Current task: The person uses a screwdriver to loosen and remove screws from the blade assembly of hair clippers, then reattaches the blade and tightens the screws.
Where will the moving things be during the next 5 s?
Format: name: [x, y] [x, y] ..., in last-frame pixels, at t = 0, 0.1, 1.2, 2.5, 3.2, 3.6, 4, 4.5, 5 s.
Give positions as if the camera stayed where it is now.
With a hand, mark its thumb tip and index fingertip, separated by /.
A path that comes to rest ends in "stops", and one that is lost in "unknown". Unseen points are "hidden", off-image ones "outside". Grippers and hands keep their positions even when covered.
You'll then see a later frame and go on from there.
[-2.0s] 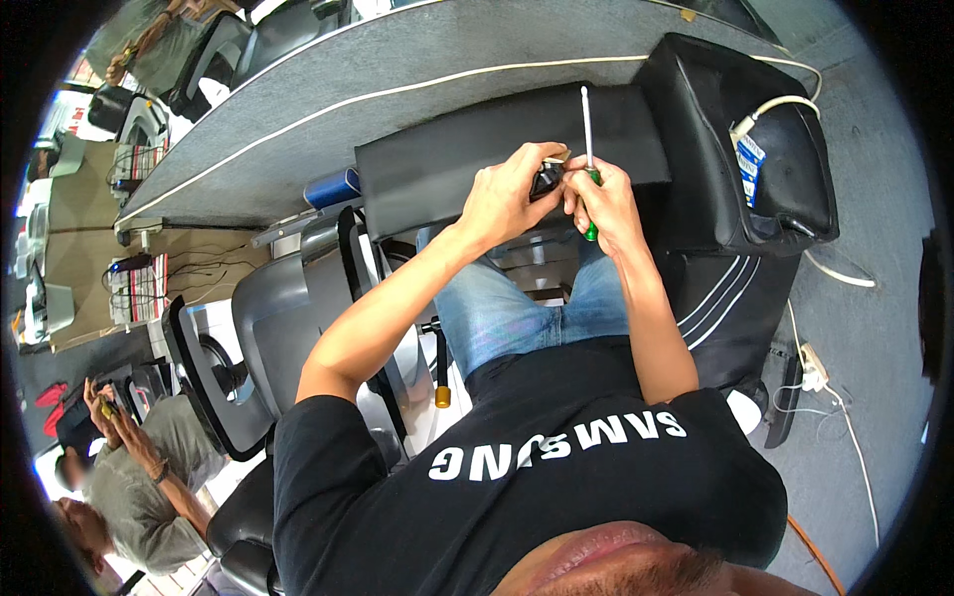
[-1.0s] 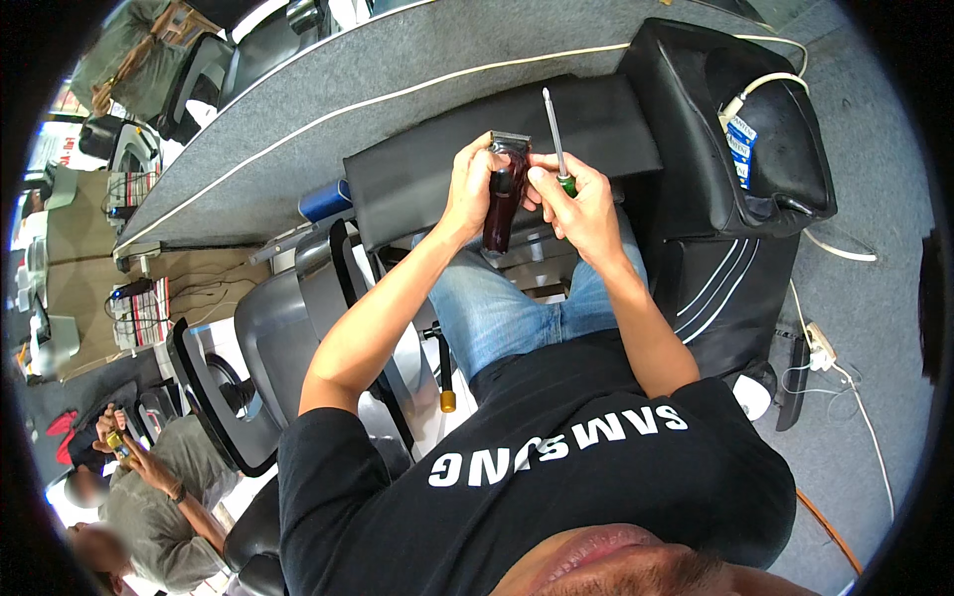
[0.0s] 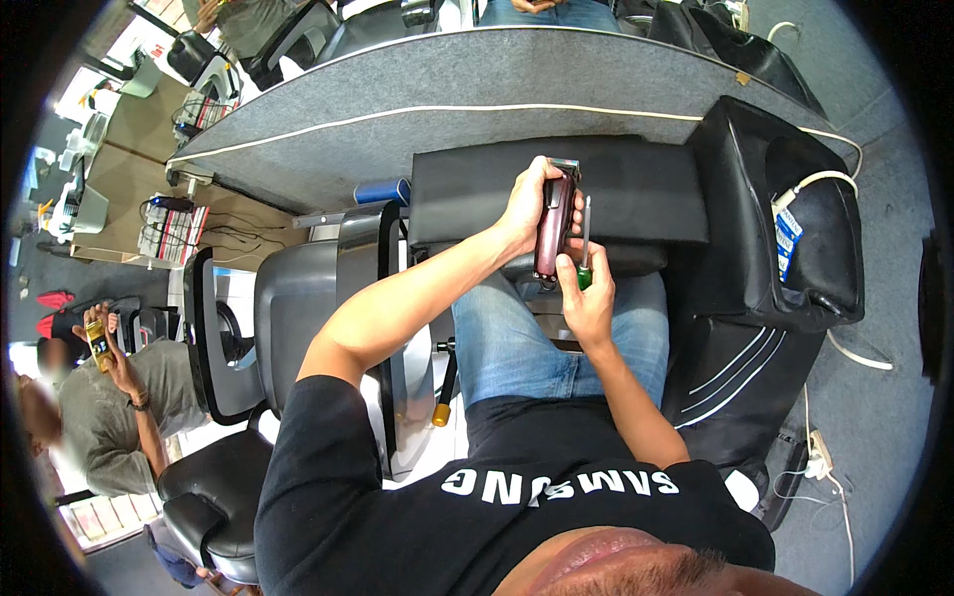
dark red hair clipper: [555, 219] [557, 223] [575, 229] [577, 233] [587, 237] [589, 255] [603, 254] [603, 255] [611, 247]
green-handled screwdriver: [586, 255] [584, 258] [597, 261] [598, 271] [609, 267] [601, 275] [614, 278] [616, 280] [623, 269]
left hand: [554, 168]/[576, 182] [556, 173]/[577, 188] [572, 184]/[589, 185] [574, 203]/[592, 201] [581, 204]/[605, 200] [573, 228]/[598, 218] [585, 222]/[600, 215] [585, 226]/[575, 244] [591, 221]/[581, 238]
right hand: [560, 257]/[572, 244] [558, 259]/[571, 247] [567, 262]/[580, 247] [561, 273]/[580, 256] [574, 271]/[603, 250] [577, 279]/[602, 248] [591, 280]/[611, 245] [597, 281]/[615, 249] [601, 272]/[622, 241]

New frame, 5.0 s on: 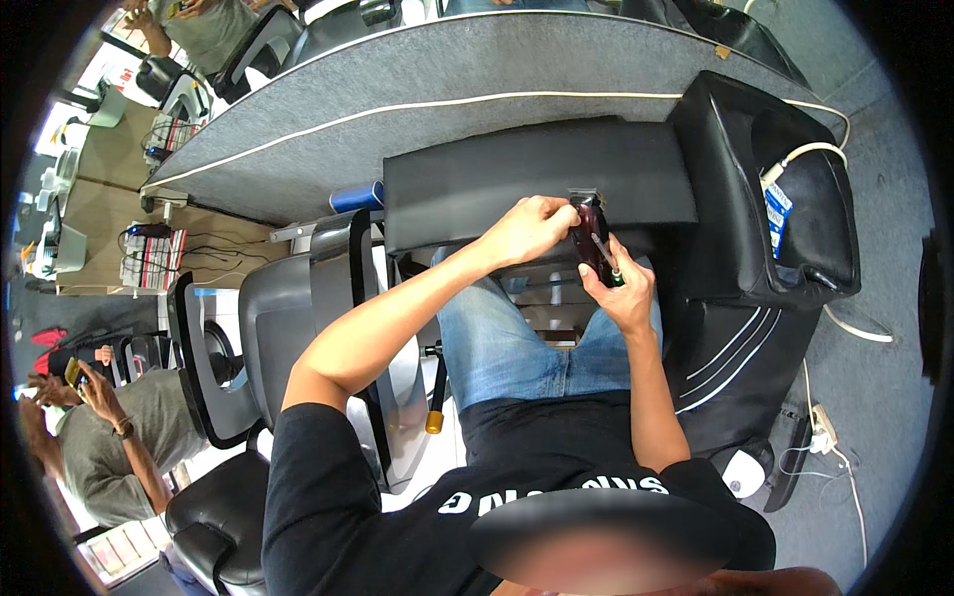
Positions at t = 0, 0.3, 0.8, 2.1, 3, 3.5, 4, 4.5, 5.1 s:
left hand: [570, 213]/[562, 230] [571, 209]/[563, 233] [567, 210]/[541, 237] [568, 208]/[568, 218] [588, 213]/[584, 201] [584, 214]/[574, 208] [588, 213]/[578, 206] [586, 216]/[577, 212] [572, 206]/[564, 207]

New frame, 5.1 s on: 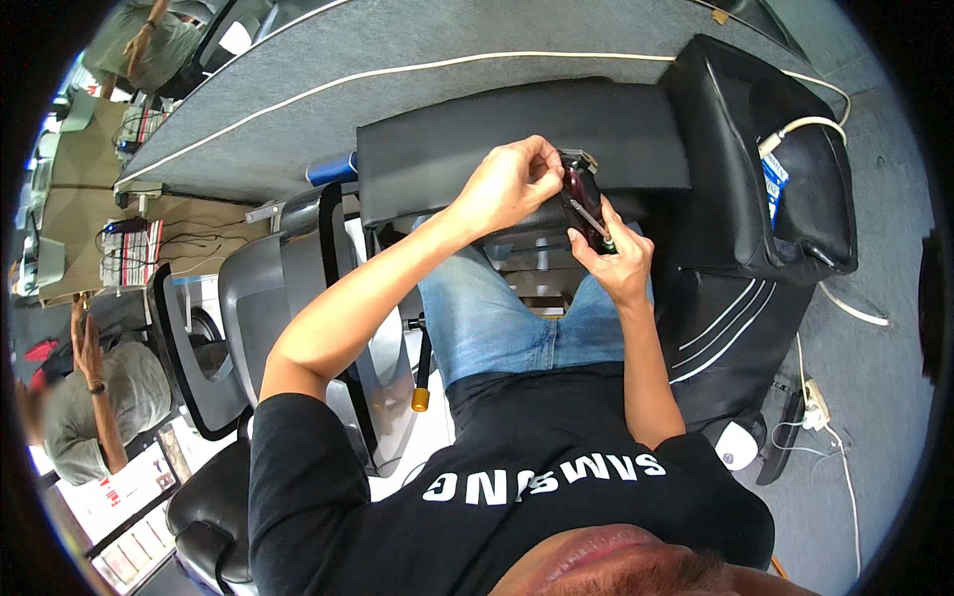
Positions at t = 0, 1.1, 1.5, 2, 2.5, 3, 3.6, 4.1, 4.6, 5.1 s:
dark red hair clipper: [586, 201] [531, 143] [541, 153] [544, 163] [551, 174] [572, 259] [570, 221] [536, 152] [537, 156] [537, 161]
green-handled screwdriver: [599, 229] [603, 207] [605, 212] [601, 233] [592, 230] [567, 324] [585, 288] [591, 218] [595, 223] [592, 231]
left hand: [559, 171]/[550, 171] [559, 158]/[547, 113] [566, 170]/[559, 122] [560, 173]/[561, 130] [562, 189]/[571, 148] [567, 275]/[591, 247] [573, 239]/[591, 205] [548, 165]/[550, 128] [549, 167]/[547, 134] [552, 175]/[548, 141]
right hand: [577, 229]/[600, 192] [610, 225]/[604, 191] [612, 229]/[605, 192] [604, 241]/[589, 212] [590, 233]/[589, 241] [579, 304]/[560, 323] [581, 311]/[579, 288] [605, 235]/[596, 227] [602, 241]/[598, 240] [604, 238]/[588, 250]

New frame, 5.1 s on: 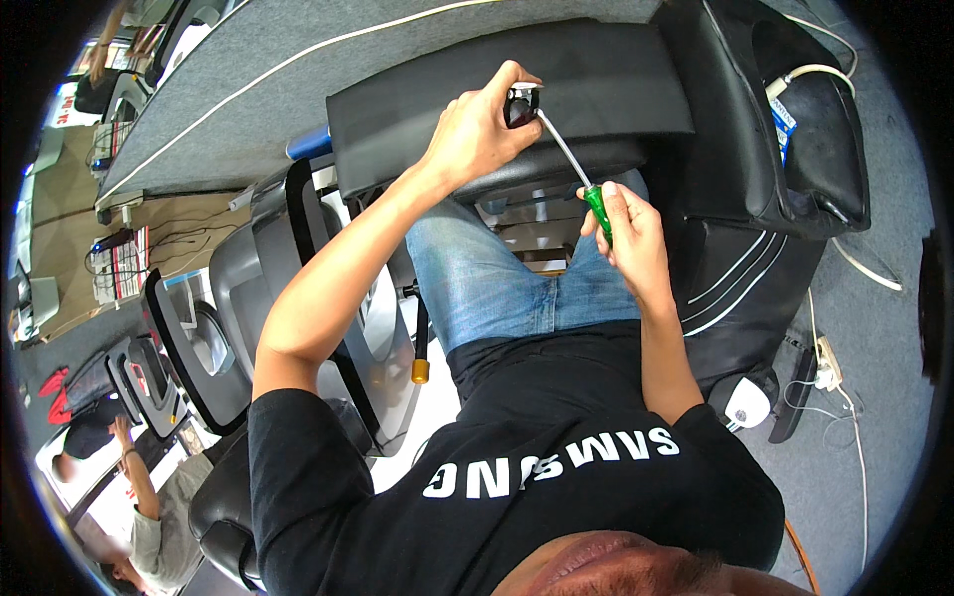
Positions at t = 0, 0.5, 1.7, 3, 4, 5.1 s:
dark red hair clipper: [519, 109] [523, 114] [501, 126] [522, 129] [505, 122] [505, 113]
green-handled screwdriver: [586, 182] [580, 190] [603, 172] [588, 194] [571, 172] [577, 161]
left hand: [537, 124]/[530, 86] [538, 131]/[533, 91] [545, 88]/[516, 79] [541, 149]/[543, 112] [511, 136]/[516, 104] [517, 127]/[519, 94]
right hand: [600, 188]/[584, 202] [593, 196]/[569, 206] [610, 198]/[605, 176] [611, 204]/[586, 192] [578, 184]/[584, 156] [588, 178]/[583, 164]

